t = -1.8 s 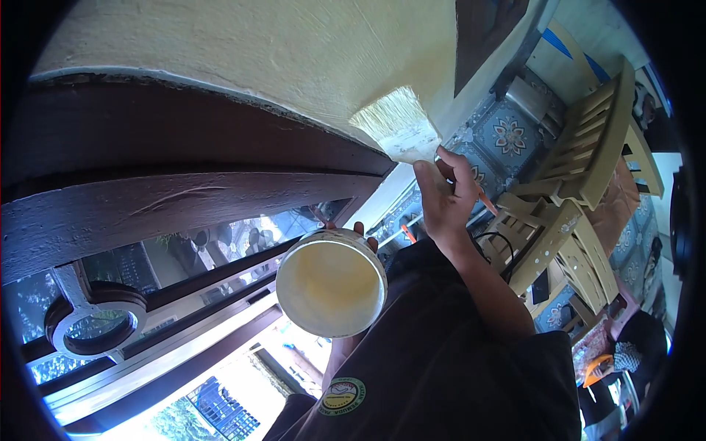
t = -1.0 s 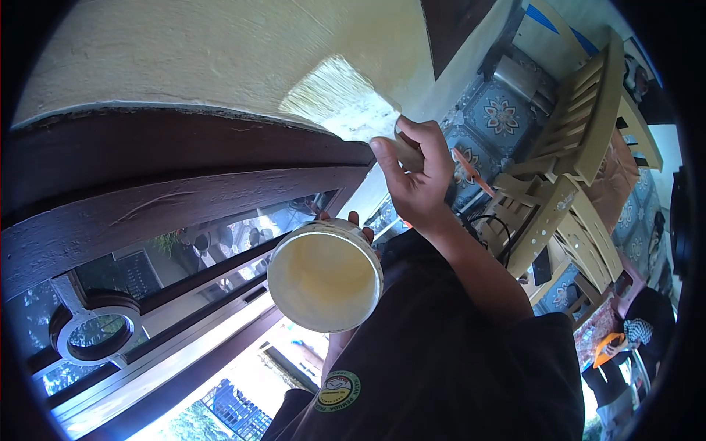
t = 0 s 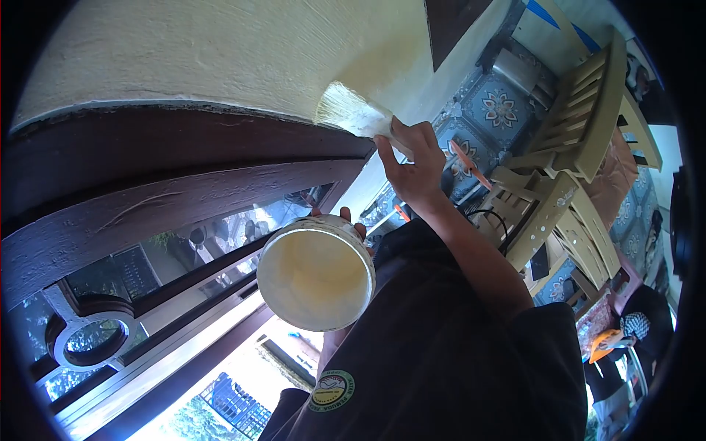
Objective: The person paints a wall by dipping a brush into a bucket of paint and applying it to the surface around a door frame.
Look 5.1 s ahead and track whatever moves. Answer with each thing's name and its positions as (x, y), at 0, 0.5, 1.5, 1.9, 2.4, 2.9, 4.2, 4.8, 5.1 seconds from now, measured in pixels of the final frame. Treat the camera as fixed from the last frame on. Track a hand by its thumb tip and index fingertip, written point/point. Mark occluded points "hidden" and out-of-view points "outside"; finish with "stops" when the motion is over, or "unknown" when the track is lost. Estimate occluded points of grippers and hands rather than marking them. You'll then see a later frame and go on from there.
wide paintbrush: (366, 117) (385, 128) (402, 124) (337, 75) (409, 122) (379, 102) (381, 124) (309, 44) (373, 103)
small white paint bucket: (317, 272) (314, 271) (324, 276) (336, 276) (364, 266) (354, 264) (321, 285) (320, 292) (309, 283)
left hand: (292, 251)/(311, 213) (292, 252)/(311, 212) (301, 256)/(324, 214) (318, 250)/(340, 211) (338, 232)/(375, 191) (326, 227)/(374, 186) (298, 264)/(326, 219) (293, 273)/(320, 226) (286, 261)/(310, 220)
right hand: (380, 138)/(392, 120) (398, 147)/(407, 132) (418, 142)/(427, 128) (368, 107)/(375, 94) (419, 137)/(428, 126) (396, 125)/(399, 104) (401, 145)/(404, 118) (367, 98)/(356, 81) (388, 122)/(388, 121)

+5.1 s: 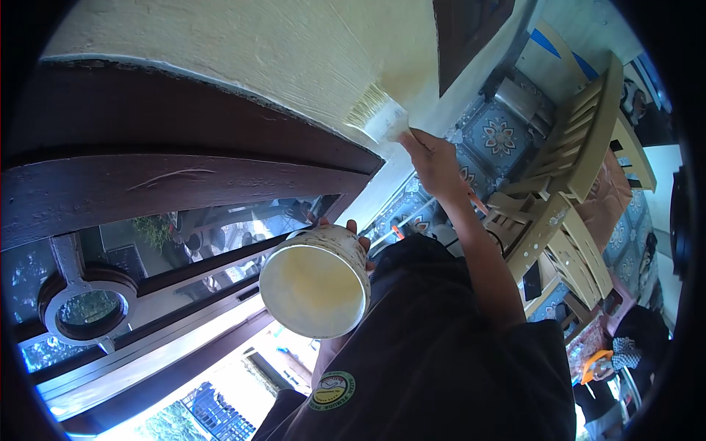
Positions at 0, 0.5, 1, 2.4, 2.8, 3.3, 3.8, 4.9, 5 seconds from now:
wide paintbrush: (386, 120) (394, 42) (415, 130) (376, 127) (404, 132) (402, 146) (365, 116) (397, 108) (350, 79)
small white paint bucket: (316, 281) (326, 273) (337, 260) (320, 262) (327, 256) (325, 253) (330, 259) (316, 264) (315, 264)
left hand: (296, 259)/(322, 222) (301, 257)/(335, 214) (315, 236)/(350, 196) (301, 231)/(350, 211) (310, 227)/(357, 207) (310, 227)/(354, 207) (317, 223)/(362, 210) unknown
right hand: (400, 138)/(398, 138) (419, 80)/(432, 47) (430, 147)/(437, 129) (392, 151)/(398, 133) (416, 159)/(425, 142) (410, 164)/(417, 152) (385, 145)/(397, 122) (447, 156)/(460, 144) (454, 155)/(464, 132)

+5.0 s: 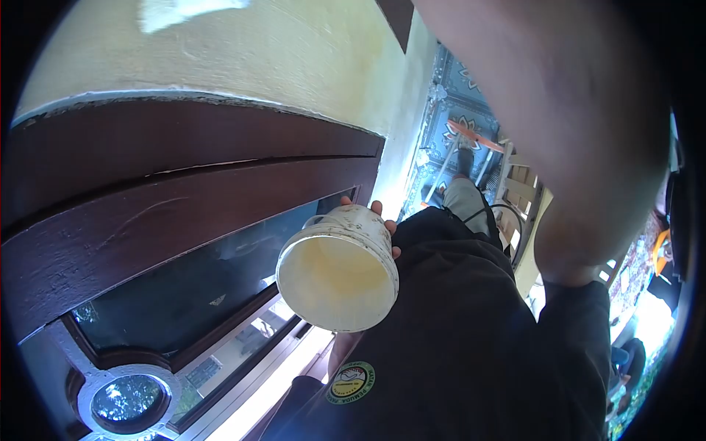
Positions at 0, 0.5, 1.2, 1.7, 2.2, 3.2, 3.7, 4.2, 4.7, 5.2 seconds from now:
wide paintbrush: (188, 9) (389, 97) (385, 83) (381, 71) hidden hidden (355, 101) (275, 73) (359, 100) (293, 37)
small white paint bucket: (338, 269) (336, 269) (337, 270) (336, 270) (337, 269) hidden (330, 267) (328, 277) (335, 276) (334, 285)
left hand: (303, 248)/(344, 201) (304, 243)/(342, 198) (302, 250)/(337, 198) (304, 241)/(337, 196) (300, 235)/(329, 191) unknown
right hand: (368, 9)/outside (418, 110)/(415, 94) unknown

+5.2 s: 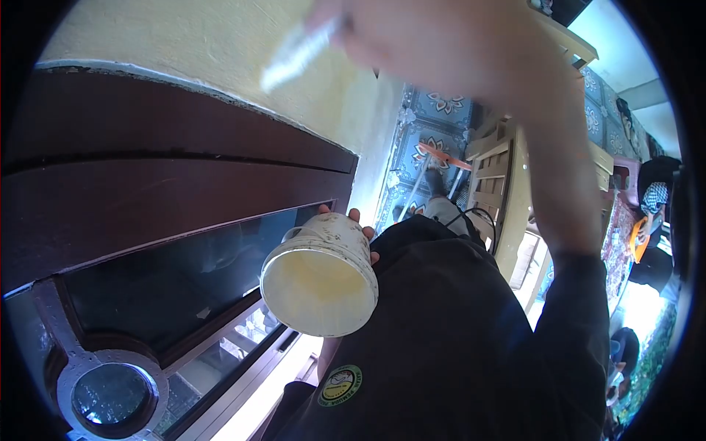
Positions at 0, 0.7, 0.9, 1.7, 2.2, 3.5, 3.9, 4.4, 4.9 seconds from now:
wide paintbrush: (300, 51) (372, 132) (342, 105) (366, 125) hidden hidden (355, 83) hidden (321, 24)
small white paint bucket: (320, 277) (303, 266) (307, 267) (308, 274) (304, 277) hidden (305, 255) (333, 202) (351, 192)
left hand: (283, 250)/(320, 206) (270, 240)/(303, 200) (273, 242)/(308, 202) (272, 254)/(308, 206) (273, 258)/(302, 213) unknown
right hand: (353, 42)/(341, 41) (396, 146)/(383, 133) (373, 107)/(364, 104) (394, 140)/(380, 127) unknown

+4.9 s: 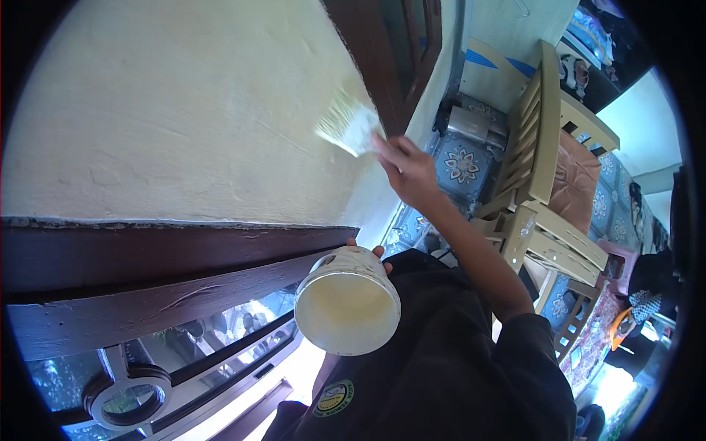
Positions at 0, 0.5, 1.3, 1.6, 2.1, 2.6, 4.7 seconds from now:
wide paintbrush: (357, 130) (402, 182) (214, 120) (378, 204) (97, 138) (295, 155) hidden
small white paint bucket: (347, 301) (364, 303) (358, 320) (327, 328) (326, 333) (330, 335) (349, 327)
left hand: (326, 266)/(351, 241) (337, 265)/(362, 241) (325, 283)/(356, 262) (298, 296)/(331, 271) (302, 296)/(340, 278) (306, 296)/(342, 277) (318, 293)/(361, 267)
right hand: (381, 158)/(373, 136) (428, 179)/(419, 178) (287, 157)/(242, 133) (405, 226)/(393, 212) unknown

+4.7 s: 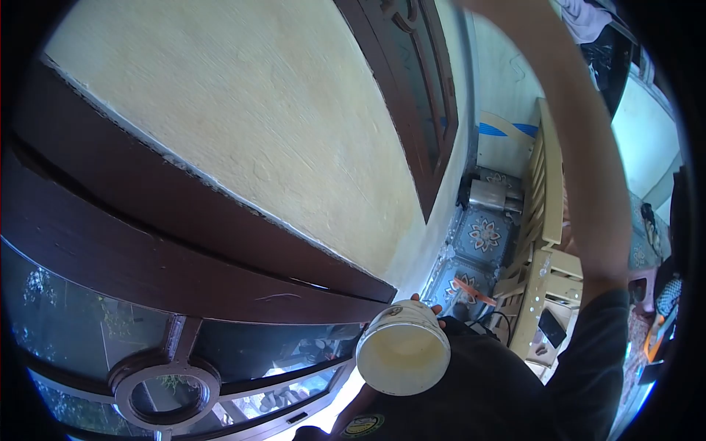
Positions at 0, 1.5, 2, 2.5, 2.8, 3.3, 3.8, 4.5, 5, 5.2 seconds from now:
wide paintbrush: hidden (381, 128) (378, 125) (378, 168) (377, 184) (360, 158) (373, 143) (389, 126) (368, 116) (359, 112)
small white paint bucket: (403, 347) (401, 337) (403, 338) (409, 337) (391, 334) (406, 331) (405, 337) (396, 334) (402, 333) (405, 333)
left hand: (377, 317)/(413, 295) (384, 300)/(413, 285) (377, 309)/(414, 285) (388, 304)/(418, 284) (374, 298)/(407, 280) (382, 297)/(415, 274) (383, 298)/(406, 278) (375, 299)/(408, 279) unknown
right hand: outside (421, 158)/(401, 132) (416, 102)/(412, 101) outside (416, 213)/(398, 190) (402, 140)/(393, 142) outside (428, 105)/(418, 110) unknown

